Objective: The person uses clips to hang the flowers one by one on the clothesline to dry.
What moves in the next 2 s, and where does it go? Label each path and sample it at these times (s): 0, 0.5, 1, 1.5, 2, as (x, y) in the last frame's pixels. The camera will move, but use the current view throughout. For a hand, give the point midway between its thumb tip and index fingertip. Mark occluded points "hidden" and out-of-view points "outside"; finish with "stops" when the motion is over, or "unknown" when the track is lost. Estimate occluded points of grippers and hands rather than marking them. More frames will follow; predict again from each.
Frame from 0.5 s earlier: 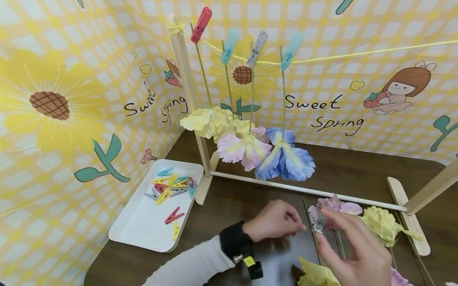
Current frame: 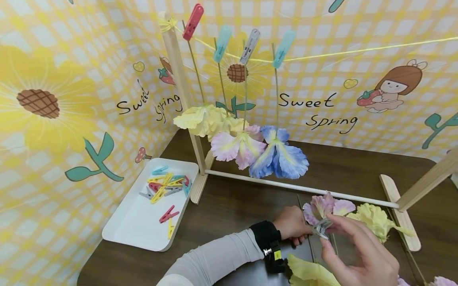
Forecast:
gray clothespin: (321, 228) (324, 226) (353, 216) hidden hidden
yellow flower with stem: (310, 272) (312, 273) (294, 278) hidden (303, 167)
left hand: (301, 233) (298, 234) (304, 252) (315, 177) (295, 109)
right hand: (319, 225) (323, 224) (353, 213) unknown

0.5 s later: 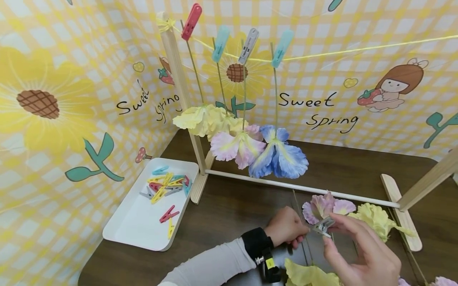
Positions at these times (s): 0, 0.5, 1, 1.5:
gray clothespin: (323, 226) (352, 216) hidden hidden
yellow flower with stem: (310, 273) (290, 279) hidden (300, 166)
left hand: (298, 234) (303, 252) (314, 177) (294, 109)
right hand: (322, 224) (352, 213) unknown

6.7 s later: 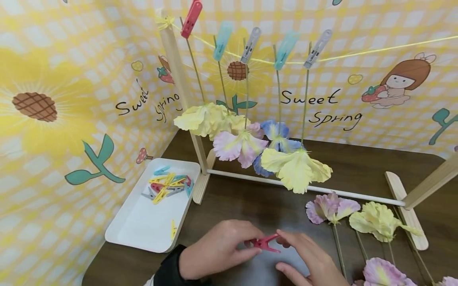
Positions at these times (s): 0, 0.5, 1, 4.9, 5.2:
red clothespin: (263, 243) (275, 250) (348, 260) hidden hidden
pink flower with stem: (331, 209) (331, 209) (331, 209) (343, 164) hidden
left hand: (257, 246) (270, 252) (326, 237) (344, 114) unknown
right hand: (270, 245) (280, 248) (350, 256) unknown

